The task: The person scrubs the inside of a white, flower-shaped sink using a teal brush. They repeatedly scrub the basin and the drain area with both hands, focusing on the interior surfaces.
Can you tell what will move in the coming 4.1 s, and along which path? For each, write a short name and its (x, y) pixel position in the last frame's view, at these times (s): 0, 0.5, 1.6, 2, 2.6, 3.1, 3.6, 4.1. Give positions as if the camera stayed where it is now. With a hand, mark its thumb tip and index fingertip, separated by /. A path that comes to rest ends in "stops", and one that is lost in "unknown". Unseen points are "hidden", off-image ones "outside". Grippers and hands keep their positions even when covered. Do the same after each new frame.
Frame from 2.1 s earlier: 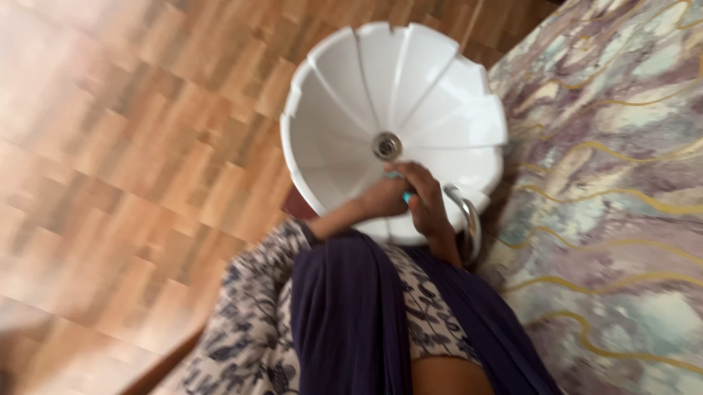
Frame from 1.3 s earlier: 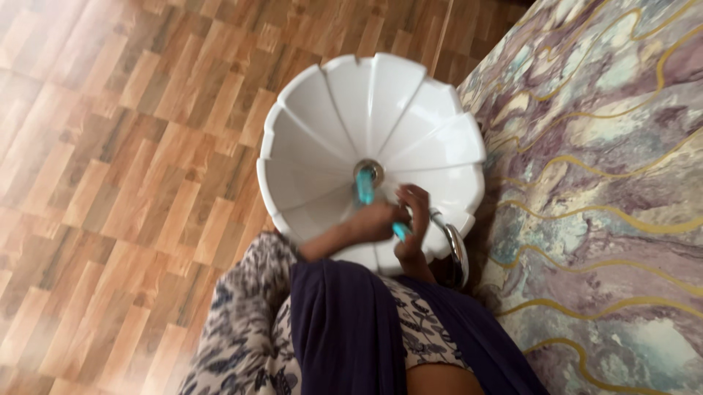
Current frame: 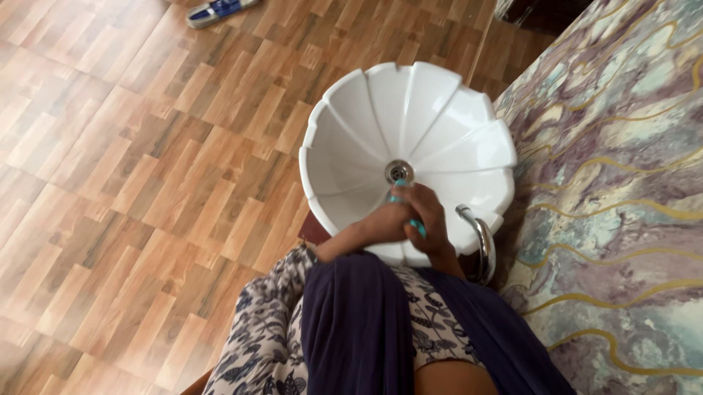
teal scrub brush: (406, 205) (398, 182) (401, 186) (398, 195) (406, 202) (401, 214) (385, 196) (396, 179)
left hand: (411, 227)/(418, 224) (406, 209)/(407, 203) (412, 212)/(415, 206) (407, 219)/(408, 216) (405, 218)/(405, 218) (397, 224)/(398, 222) (400, 210)/(400, 210) (395, 208)/(399, 204)
right hand: (400, 223)/(398, 192) (387, 210)/(389, 183) (393, 208)/(395, 187) (388, 213)/(389, 196) (388, 213)/(392, 195) (387, 214)/(390, 195) (388, 206)/(385, 189) (378, 200)/(382, 180)

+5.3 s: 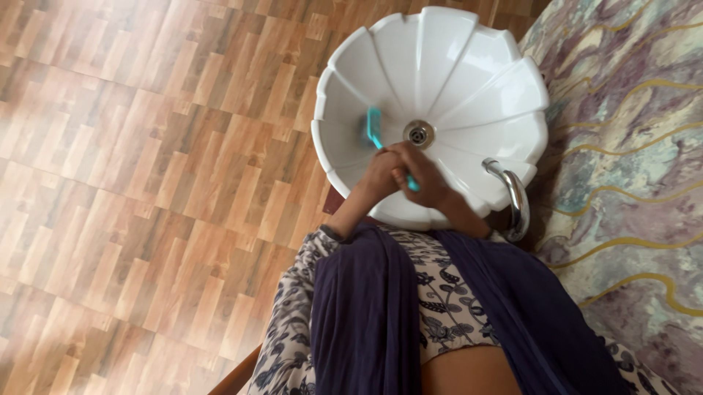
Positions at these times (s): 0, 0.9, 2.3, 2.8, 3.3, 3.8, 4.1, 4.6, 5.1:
teal scrub brush: (384, 151) (411, 171) (408, 150) (410, 150) (428, 128) (404, 124) (391, 136) (403, 134) (383, 149)
left hand: (408, 174)/(408, 169) (403, 189)/(409, 180) (411, 176)/(414, 167) (412, 166)/(410, 144) (403, 157)/(400, 137) (368, 140)/(368, 122) (374, 132)/(368, 106) (368, 117)/(359, 100) (370, 117)/(360, 97)
right hand: (390, 171)/(388, 148) (386, 181)/(400, 167) (382, 176)/(386, 154) (387, 181)/(389, 163) (425, 141)/(428, 132) (408, 179)/(403, 159) (405, 184)/(399, 150) (409, 159)/(406, 137) (402, 162)/(394, 144)

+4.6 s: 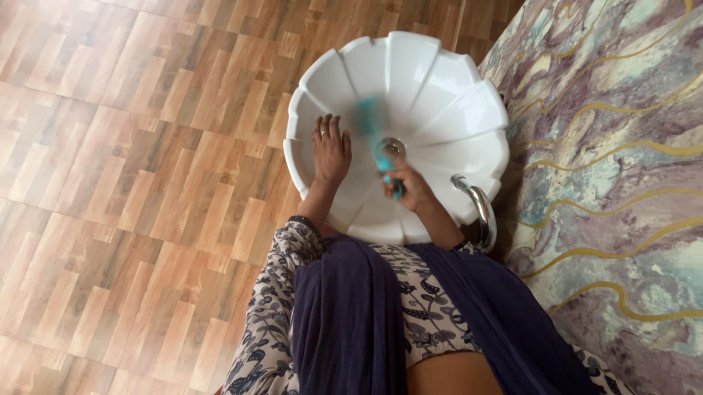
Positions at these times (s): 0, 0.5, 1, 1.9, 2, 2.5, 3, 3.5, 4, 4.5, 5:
teal scrub brush: (380, 148) (361, 162) (355, 148) (363, 152) (366, 153) (384, 188) (391, 196) (386, 191) (400, 186) (399, 160) (398, 160)
left hand: (346, 132)/(337, 116) (347, 131)/(338, 113) (356, 138)/(357, 121) (367, 166)/(378, 146) (365, 163)/(373, 150) (389, 200)/(389, 192) (388, 209)/(388, 203) (396, 213)/(402, 210) (405, 206)/(408, 193) (402, 182)/(406, 176) (402, 183)/(406, 174)
right hand: (386, 171)/(383, 150) (379, 174)/(372, 157) (379, 168)/(369, 158) (392, 160)/(372, 156) (396, 159)/(376, 153) (384, 200)/(376, 176) (405, 203)/(392, 203) (405, 192)/(391, 192) (399, 179)/(389, 170) (378, 177)/(382, 155) (376, 182)/(381, 162)

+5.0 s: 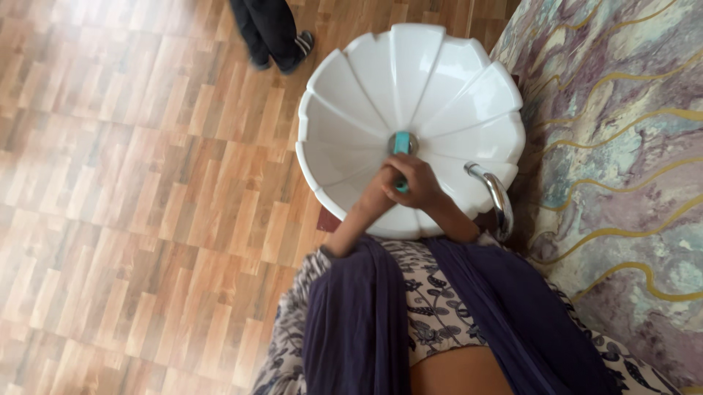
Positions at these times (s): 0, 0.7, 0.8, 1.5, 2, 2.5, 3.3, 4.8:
teal scrub brush: (401, 162) (379, 178) (387, 171) (374, 166) (388, 169) (383, 175) (377, 174) (399, 190)
left hand: (408, 184)/(412, 175) (388, 203)/(396, 198) (392, 200)/(400, 186) (391, 198)/(396, 190) (394, 201)/(398, 195) (397, 205)/(406, 199) (392, 194)/(393, 190) (393, 209)/(397, 196)
right hand: (377, 189)/(382, 167) (364, 212)/(369, 178) (369, 204)/(376, 171) (367, 198)/(373, 171) (371, 201)/(378, 175) (370, 210)/(378, 181) (368, 214)/(363, 191) (362, 207)/(365, 187)

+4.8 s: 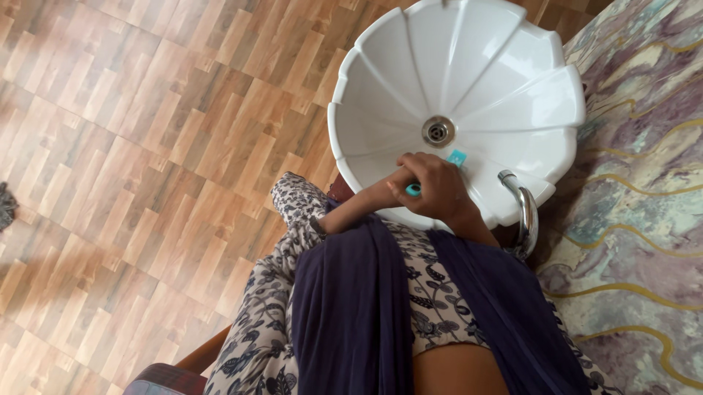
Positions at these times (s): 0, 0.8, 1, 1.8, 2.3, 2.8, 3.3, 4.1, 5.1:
teal scrub brush: (435, 174) (431, 182) (423, 149) (414, 137) (405, 133) (431, 116) (438, 114) (457, 96) (476, 76)
left hand: (421, 192)/(428, 180) (412, 205)/(423, 193) (421, 181)/(430, 171) (418, 178)/(425, 169) (413, 171)/(421, 156) (400, 165)/(405, 145) (393, 158)/(398, 140) (367, 103)/(371, 77) (384, 102)/(369, 64)
right hand: (394, 184)/(402, 164) (390, 199)/(401, 174) (390, 181)/(399, 157) (393, 176)/(396, 154) (389, 171)/(398, 139) (406, 158)/(418, 133) (417, 133)/(435, 106) (444, 117)/(466, 88) (452, 90)/(477, 70)

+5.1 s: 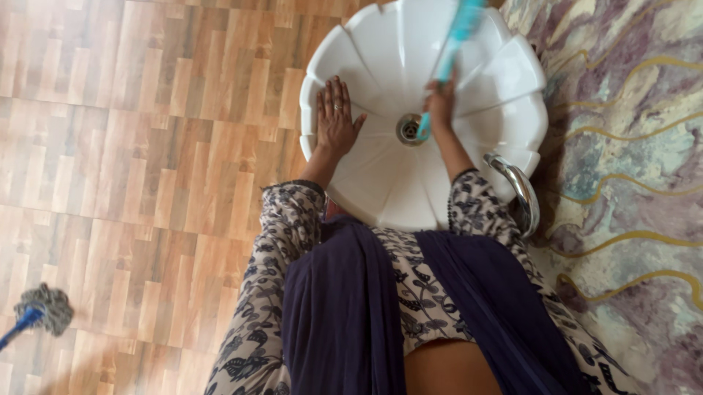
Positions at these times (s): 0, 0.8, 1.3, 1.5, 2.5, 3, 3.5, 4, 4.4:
teal scrub brush: (446, 66) (454, 71) (452, 81) (377, 114) (377, 117) (393, 154) (400, 152) (405, 156) (408, 158)
left hand: (366, 113)/(342, 82) (364, 120)/(350, 83) (363, 98)/(343, 68) (363, 99)/(344, 69) (360, 117)/(363, 74) (387, 147)/(387, 145) (394, 149)/(388, 147) (408, 172)/(412, 156) (406, 159)/(405, 147)
right hand: (427, 85)/(446, 60) (435, 75)/(458, 55) (434, 89)/(433, 86) (385, 111)/(381, 122) (378, 121)/(376, 131) (410, 174)/(402, 148) (415, 154)/(403, 146) (389, 180)/(384, 177) (420, 170)/(421, 179)

